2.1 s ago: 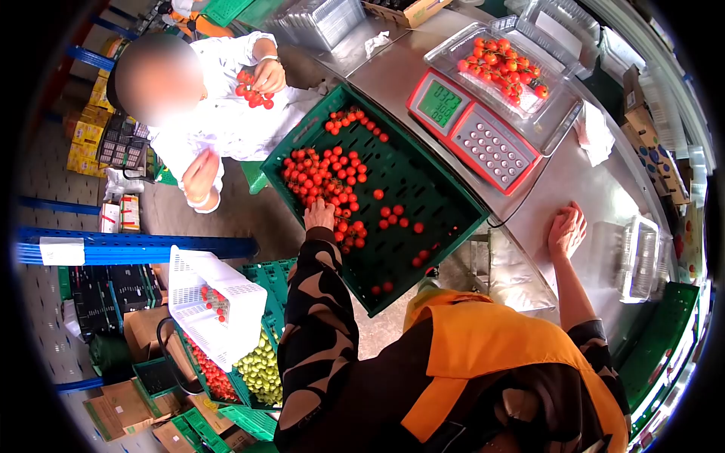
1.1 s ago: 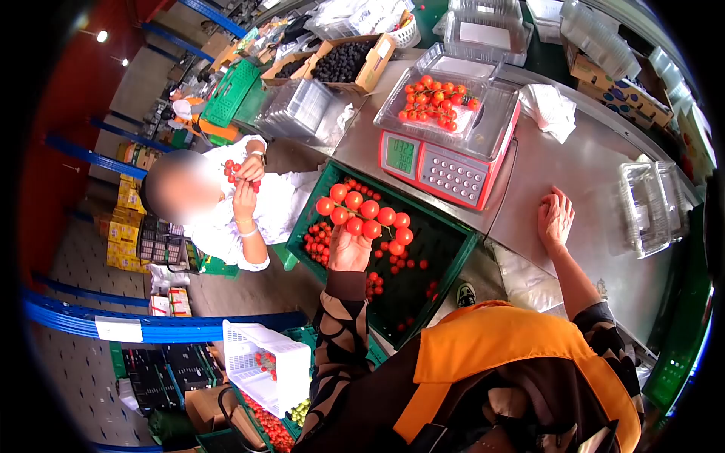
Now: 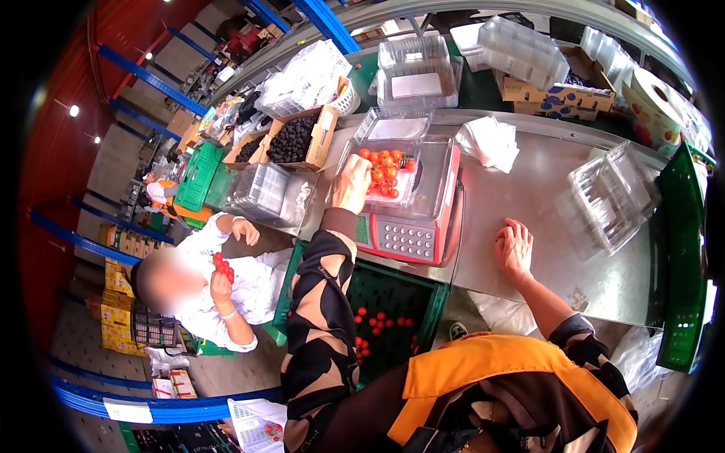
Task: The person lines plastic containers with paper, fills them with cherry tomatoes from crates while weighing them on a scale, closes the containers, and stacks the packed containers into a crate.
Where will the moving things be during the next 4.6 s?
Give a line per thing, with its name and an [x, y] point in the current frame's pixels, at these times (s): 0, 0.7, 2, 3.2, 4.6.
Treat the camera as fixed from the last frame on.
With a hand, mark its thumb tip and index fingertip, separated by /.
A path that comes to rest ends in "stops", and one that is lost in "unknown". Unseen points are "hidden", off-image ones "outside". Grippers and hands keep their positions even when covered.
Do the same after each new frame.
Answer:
cherry tomato bunch: hidden [342, 347] [339, 322] [387, 185] [389, 182]
left hand: [370, 171]/[369, 167] [417, 340]/[419, 333] [338, 326]/[340, 317] [377, 189]/[383, 183] [336, 342]/[333, 343]

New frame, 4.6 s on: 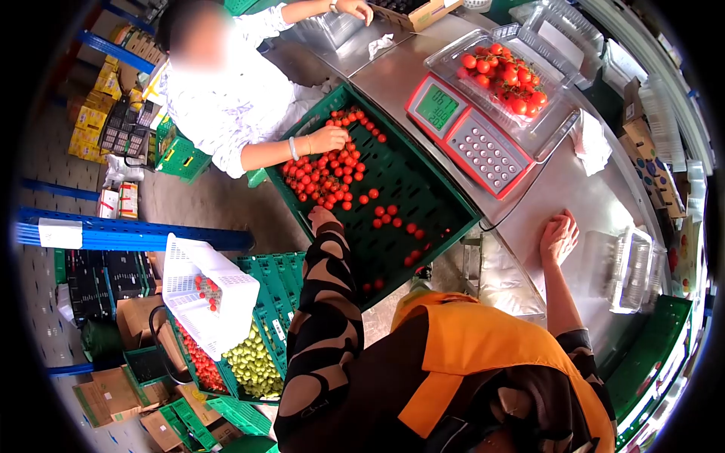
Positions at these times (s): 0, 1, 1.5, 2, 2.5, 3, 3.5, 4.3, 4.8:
cherry tomato bunch: [323, 199] [394, 167] [541, 83] [542, 91] [541, 83] hidden hidden hidden hidden
cherry tomato bunch: hidden hidden hidden hidden hidden hidden [316, 177] [360, 187] [419, 121]
left hand: [324, 212]/[319, 212] [385, 170]/[389, 149] [528, 72]/[530, 64] [547, 84]/[550, 82] [475, 36]/[484, 31] [328, 225]/[328, 221] [328, 179]/[322, 181] [346, 182]/[347, 166] [425, 103]/[430, 88]

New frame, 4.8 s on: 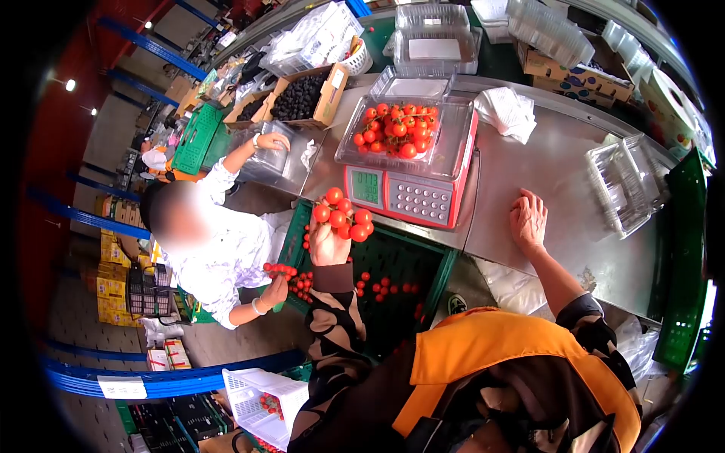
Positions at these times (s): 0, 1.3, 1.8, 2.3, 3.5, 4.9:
clear plastic clamshell container with pink label: [401, 121] [401, 121] [401, 121] [399, 120] [419, 126] hidden
cherry tomato bunch: [343, 215] [381, 128] [381, 128] hidden hidden hidden
left hand: [325, 211]/[324, 196] [316, 169]/[309, 162] [329, 309]/[329, 306] [330, 190]/[334, 185] [442, 178]/[435, 187] unknown
right hand: [518, 211]/[519, 205] [517, 211]/[517, 205] [517, 206]/[517, 199] [447, 55]/[441, 73] [456, 127]/[420, 139] unknown

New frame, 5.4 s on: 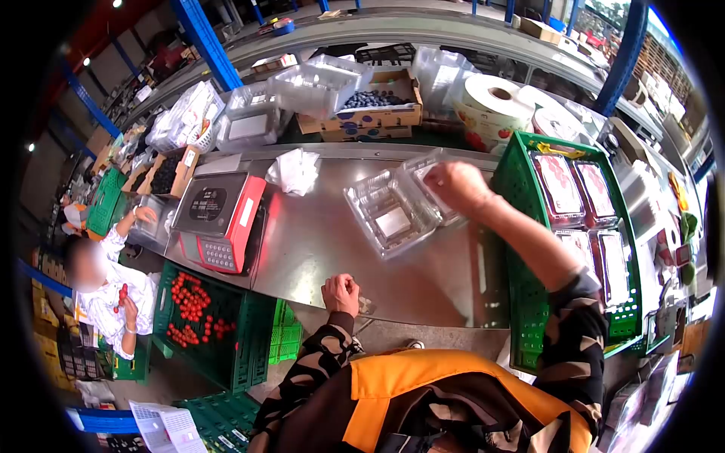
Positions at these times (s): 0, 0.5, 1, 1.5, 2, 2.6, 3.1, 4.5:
clear plastic clamshell container: [406, 204] [404, 207] [402, 206] [401, 206] [379, 199] [215, 193] stops
white paper liner: hidden hidden [298, 177] [396, 223] [358, 209] [201, 216] stops
cherry tomato bunch: hidden hidden hidden hidden hidden [148, 323] [170, 331] [156, 294]
left hand: [351, 284]/[348, 279] [296, 204]/[293, 203] [298, 175]/[295, 177] [364, 216]/[367, 216] [351, 254]/[357, 232] [251, 304]/[246, 295] [189, 331]/[186, 332] [149, 294]/[154, 290]
right hand: [430, 179]/[439, 184] [350, 240]/[355, 239] [369, 247]/[372, 247] [368, 247]/[370, 242] [356, 220]/[356, 220] [186, 229]/[187, 227] [227, 232]/[227, 225] [283, 250]/[284, 247]

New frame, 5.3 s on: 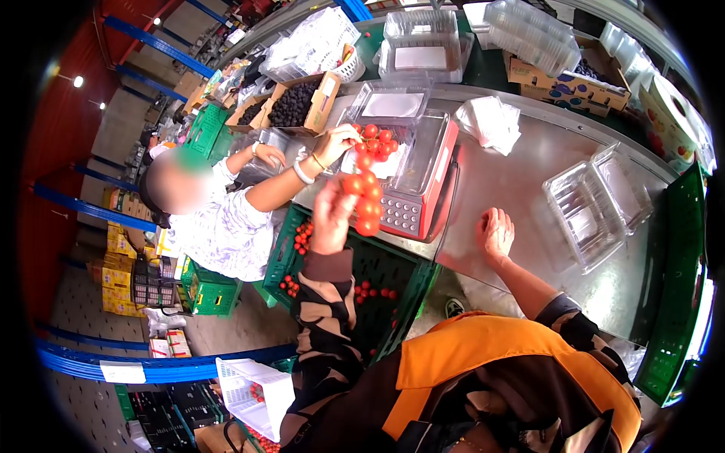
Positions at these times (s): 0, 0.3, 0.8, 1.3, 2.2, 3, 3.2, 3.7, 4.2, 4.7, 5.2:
cherry tomato bunch: [365, 197] [365, 125] [382, 147] [393, 162] [393, 162] [393, 162] [393, 162] [393, 162] [393, 162] hidden hidden
cherry tomato bunch: hidden hidden [287, 251] [312, 254] [295, 265] [329, 163] [364, 156] [364, 167] [364, 167] hidden hidden
cherry tomato bunch: hidden hidden hidden hidden hidden hidden hidden [288, 232] [306, 226] [313, 246] [327, 277]
left hand: [356, 190]/[360, 181] [361, 131]/[355, 127] [388, 170]/[385, 162] [320, 254]/[317, 254] [280, 268]/[285, 266] [314, 169]/[314, 163] [352, 153]/[350, 151] [337, 228]/[334, 223] [307, 230]/[306, 222] [308, 249]/[307, 244] [311, 281]/[308, 266]

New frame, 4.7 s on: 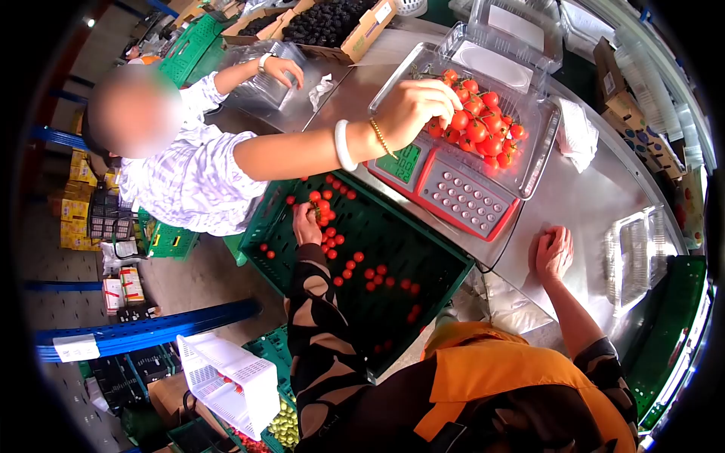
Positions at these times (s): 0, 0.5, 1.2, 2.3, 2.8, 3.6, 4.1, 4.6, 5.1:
green crate with a few tomatoes: [357, 263] [357, 263] [357, 263] [354, 253] [355, 250] [352, 302] [334, 412] outside outside
cherry tomato bunch: [321, 208] [364, 273] [469, 97] [456, 92] hidden hidden hidden hidden hidden
left hand: [313, 211]/[312, 205] [348, 283]/[342, 258] [476, 87]/[496, 85] [382, 328]/[378, 320] [334, 322]/[315, 317] [334, 382]/[308, 366] outside outside outside
right hand: [550, 236]/[552, 233] [552, 238]/[553, 235] [552, 240]/[554, 237] [547, 236]/[549, 234] [530, 253]/[532, 247] [453, 338]/[448, 334] [467, 402]/[460, 394] [448, 448]/[440, 434] [428, 324]/[416, 313]

